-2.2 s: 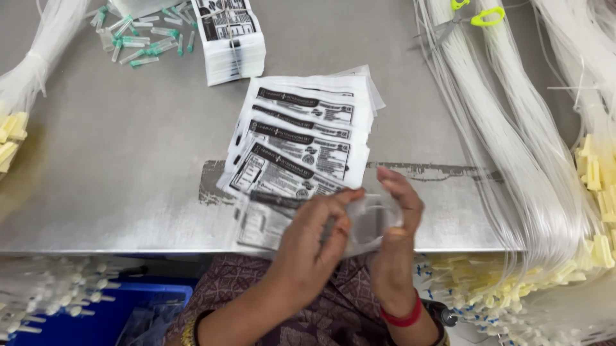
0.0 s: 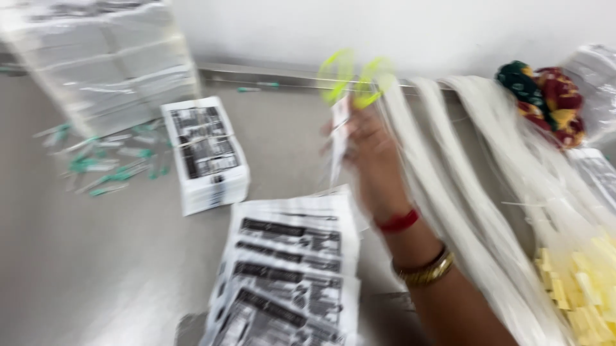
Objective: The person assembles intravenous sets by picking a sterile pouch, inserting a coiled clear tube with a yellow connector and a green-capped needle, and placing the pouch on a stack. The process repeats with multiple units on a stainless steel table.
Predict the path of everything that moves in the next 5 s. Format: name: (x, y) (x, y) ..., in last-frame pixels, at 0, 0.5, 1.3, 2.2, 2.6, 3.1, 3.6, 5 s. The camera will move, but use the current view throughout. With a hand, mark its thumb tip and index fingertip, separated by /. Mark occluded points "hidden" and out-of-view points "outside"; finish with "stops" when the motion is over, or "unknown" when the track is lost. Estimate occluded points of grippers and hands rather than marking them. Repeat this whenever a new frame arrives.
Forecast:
scissors with neon green handles: (348, 104) (56, 273) (116, 287) stops
clear IV tube with yellow connector: hidden hidden hidden outside outside (132, 332) outside outside
right hand: (350, 123)/(340, 106) (80, 291)/(80, 254) outside outside outside outside outside outside

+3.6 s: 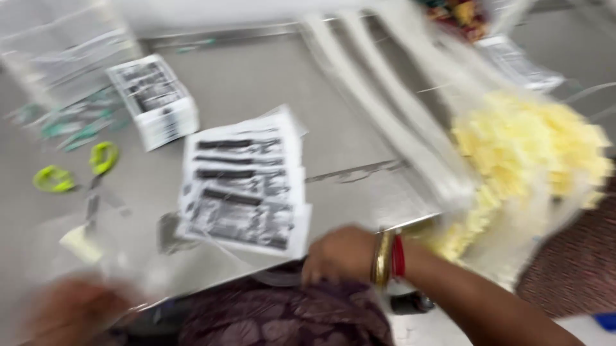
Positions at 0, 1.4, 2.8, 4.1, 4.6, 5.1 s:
printed sterile pouch: (243, 221) (243, 221) (241, 217) (235, 235) (215, 257) (218, 333)
clear IV tube with yellow connector: (106, 264) (344, 262) (369, 202) (329, 225) (305, 239) (278, 310)
right hand: (315, 271)/(314, 274) (347, 234)/(334, 241) (373, 186)/(360, 181) (338, 210)/(312, 210) (320, 247)/(327, 198) (290, 328)/(295, 301)

